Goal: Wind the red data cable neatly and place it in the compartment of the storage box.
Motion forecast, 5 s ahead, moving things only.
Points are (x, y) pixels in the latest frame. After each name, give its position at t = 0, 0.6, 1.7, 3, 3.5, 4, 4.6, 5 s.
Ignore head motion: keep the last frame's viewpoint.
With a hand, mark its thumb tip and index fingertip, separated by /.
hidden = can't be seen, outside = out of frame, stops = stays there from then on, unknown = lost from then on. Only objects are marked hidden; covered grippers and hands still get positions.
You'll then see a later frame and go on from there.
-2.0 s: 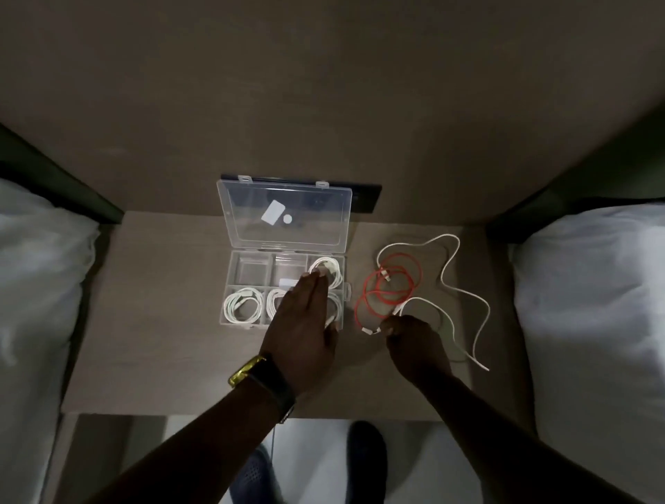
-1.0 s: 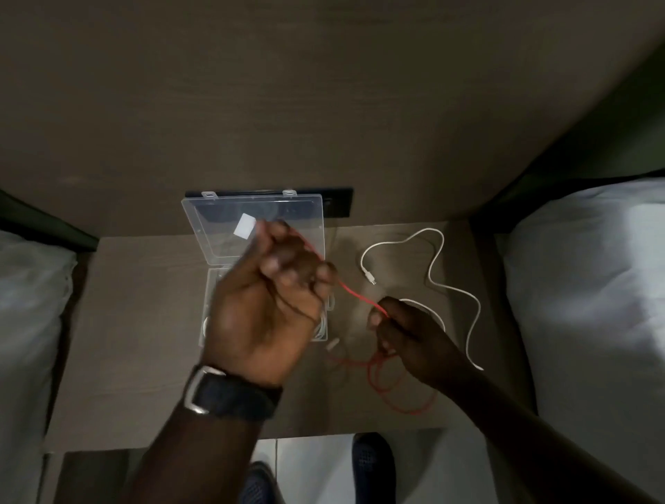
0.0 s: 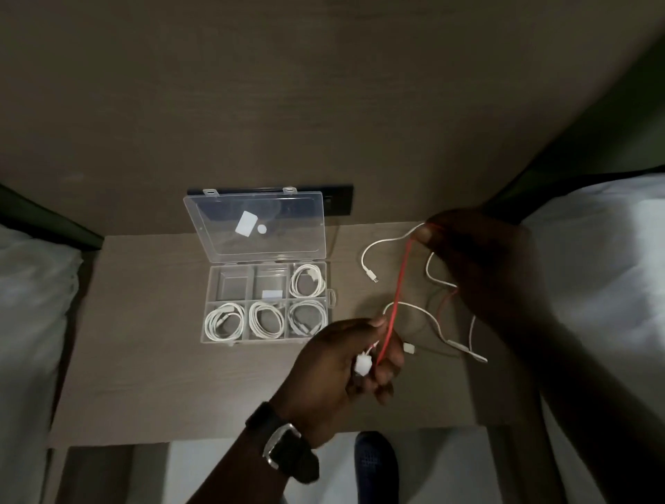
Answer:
red data cable: (398, 296) (367, 331) (372, 325) (285, 316) (274, 343) (296, 374) (252, 336) (246, 337)
left hand: (388, 322)/(403, 361) (371, 317)/(390, 318) (369, 307)/(394, 320) (275, 287)/(294, 272) (280, 327)/(289, 320) (274, 323)/(288, 331) (246, 314)/(269, 303) (248, 332)/(271, 312)
right hand: (423, 223)/(425, 222) (383, 317)/(375, 325) (415, 274)/(415, 280) (304, 385)/(291, 371) (299, 307)/(299, 312) (295, 332)/(281, 325) (268, 339)/(263, 327) (243, 357)/(254, 338)

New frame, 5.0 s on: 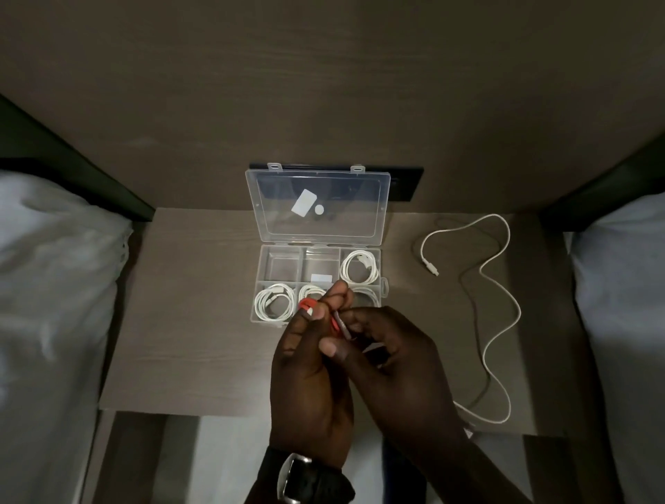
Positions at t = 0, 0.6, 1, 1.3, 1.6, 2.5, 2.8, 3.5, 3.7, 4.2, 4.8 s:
red data cable: (324, 317) (335, 307) (310, 257) (314, 266) (317, 269) (319, 272) (325, 271) stops
left hand: (326, 312)/(345, 293) (333, 334)/(347, 319) (293, 265)/(290, 261) (296, 263)/(300, 251) (298, 260)/(309, 251) (311, 270)/(309, 276) (312, 266)/(316, 272) (312, 264)/(318, 264) (313, 264)/(319, 264) (313, 266)/(319, 269) (309, 268)/(317, 254)
right hand: (327, 338)/(333, 318) (349, 302)/(353, 309) (319, 252)/(322, 249) (324, 261)/(330, 258) (335, 257)/(336, 256) (329, 280)/(328, 264) (334, 271)/(327, 257) (340, 265)/(337, 264) (339, 271)/(338, 265) (339, 266)/(340, 273) (343, 267)/(341, 267)

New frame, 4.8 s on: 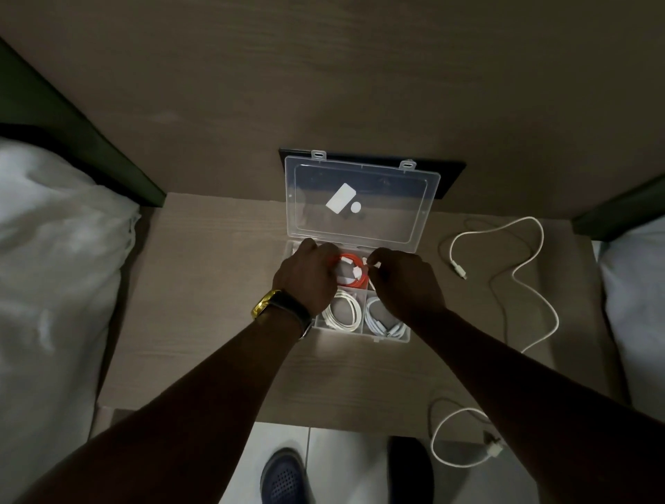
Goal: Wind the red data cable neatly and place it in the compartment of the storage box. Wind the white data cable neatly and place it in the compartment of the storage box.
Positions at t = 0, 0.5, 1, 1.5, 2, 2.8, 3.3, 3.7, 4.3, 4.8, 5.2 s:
white data cable: (549, 333) (551, 334) (574, 369) (468, 348) (434, 305) (373, 328) (420, 375) (369, 361) (349, 324) (402, 347) (399, 338)
left hand: (333, 264)/(341, 249) (362, 313)/(373, 307) (466, 289)/(485, 311) (424, 278)/(439, 287) (389, 263)/(419, 251) (359, 283)/(387, 274) (372, 305)/(391, 318) (362, 316)/(385, 336) (322, 275)/(354, 284) (390, 309)/(410, 322) (374, 316)/(405, 313)
right hand: (370, 265)/(367, 265) (453, 277)/(455, 268) (474, 285)/(452, 255) (474, 376)/(466, 384) (431, 374)/(439, 395) (391, 435)/(370, 414) (389, 311)/(383, 326) (422, 357)/(407, 357) (366, 383)/(354, 399) (393, 324)/(426, 288) (378, 352)/(364, 316)

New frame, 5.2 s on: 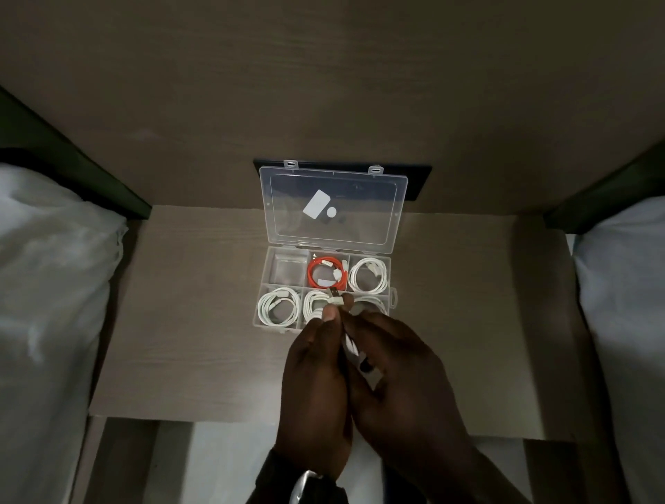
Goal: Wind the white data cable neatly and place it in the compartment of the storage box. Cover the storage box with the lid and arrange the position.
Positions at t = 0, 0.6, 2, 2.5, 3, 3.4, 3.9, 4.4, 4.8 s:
white data cable: (349, 335) (319, 301) (251, 262) (252, 267) (253, 268) stops
left hand: (336, 315)/(366, 311) (365, 317)/(372, 312) (266, 269)/(276, 242) (268, 265)/(277, 264) (270, 263)/(269, 251) (280, 266)/(271, 257) (286, 289)/(277, 262) (294, 278)/(281, 252) (282, 274)/(283, 263)
right hand: (341, 349)/(329, 316) (357, 316)/(343, 296) (289, 263)/(292, 260) (293, 269)/(296, 263) (294, 277)/(306, 275) (369, 218)/(369, 213) (370, 223)/(366, 223) (373, 202)/(379, 194) (391, 185)/(403, 171)

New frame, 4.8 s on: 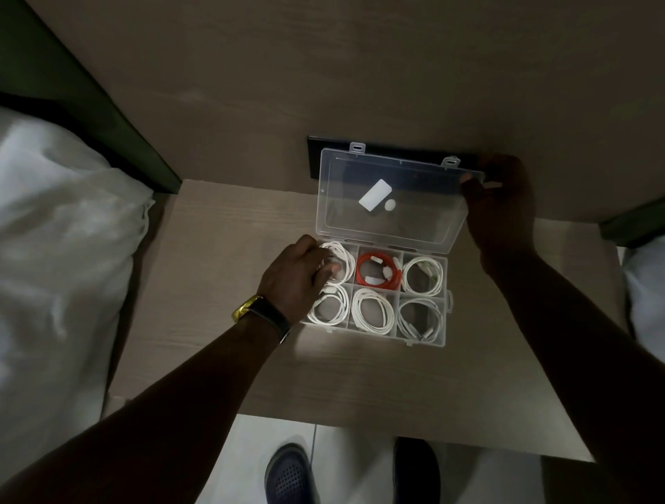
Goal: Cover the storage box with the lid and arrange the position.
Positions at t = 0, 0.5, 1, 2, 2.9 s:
clear plastic storage box with hinged lid: (378, 277) (377, 286) (375, 284) (378, 283) (372, 263)
left hand: (330, 265)/(330, 253) (319, 271)/(319, 261) (299, 304)/(301, 275) (336, 325)/(308, 277) (308, 281)/(308, 274)
right hand: (467, 178)/(480, 164) (447, 296)/(457, 293) (429, 319)/(430, 305) (413, 345)/(446, 287) (440, 291)/(444, 273)

